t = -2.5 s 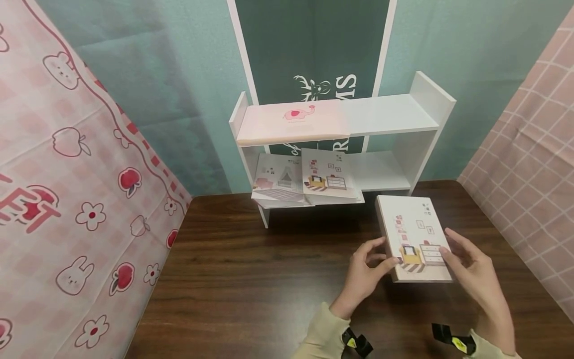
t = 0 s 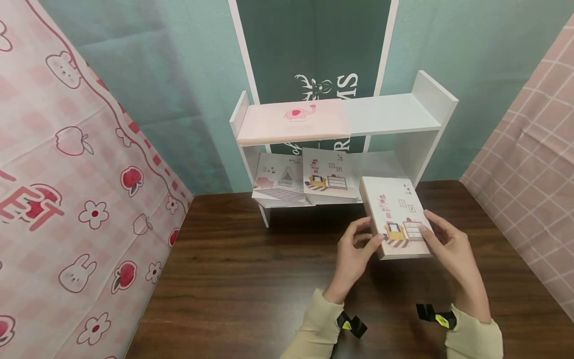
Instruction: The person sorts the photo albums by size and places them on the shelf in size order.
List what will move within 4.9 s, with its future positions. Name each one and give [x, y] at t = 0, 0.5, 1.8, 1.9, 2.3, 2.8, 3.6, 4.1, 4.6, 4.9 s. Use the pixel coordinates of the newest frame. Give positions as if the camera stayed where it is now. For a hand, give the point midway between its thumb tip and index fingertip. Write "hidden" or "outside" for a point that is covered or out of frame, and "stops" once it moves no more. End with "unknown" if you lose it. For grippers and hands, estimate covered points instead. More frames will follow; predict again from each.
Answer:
white photo album with yellow room illustration: [396, 216] [395, 214] [393, 207] [393, 207] [393, 206] [393, 205] [392, 203] [391, 202] [389, 200] [388, 198]
left hand: [384, 229] [384, 226] [381, 219] [382, 219] [392, 226] [392, 232] [395, 235] [395, 233] [393, 231] [392, 229]
right hand: [432, 222] [431, 220] [432, 217] [431, 218] [425, 228] [419, 234] [420, 237] [418, 234] stops

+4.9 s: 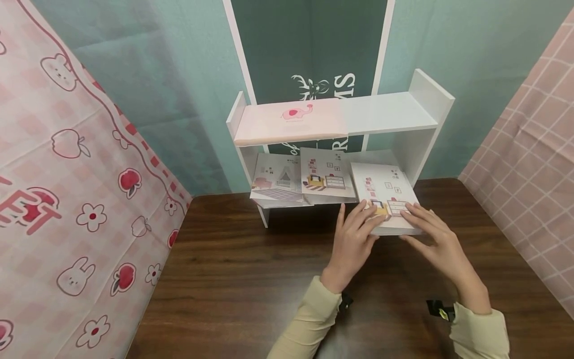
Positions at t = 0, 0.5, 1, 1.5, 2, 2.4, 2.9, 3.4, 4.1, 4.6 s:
white photo album with yellow room illustration: [386, 197] [384, 196] [384, 194] [383, 192] [382, 190] [381, 187] [380, 185] [380, 183] [378, 180] [376, 178]
right hand: [414, 230] [410, 227] [411, 226] [410, 223] [411, 221] [410, 217] [407, 213] [407, 210] [407, 206] [405, 202]

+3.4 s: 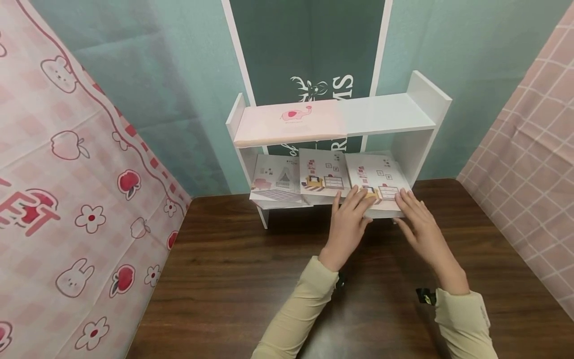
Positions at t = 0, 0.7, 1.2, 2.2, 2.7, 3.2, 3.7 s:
white photo album with yellow room illustration: [378, 183] [377, 181] [375, 179] [374, 175] stops
left hand: [382, 209] [380, 205] [379, 202] [377, 196] [377, 194] unknown
right hand: [406, 211] [405, 206] [404, 202] [402, 198] unknown

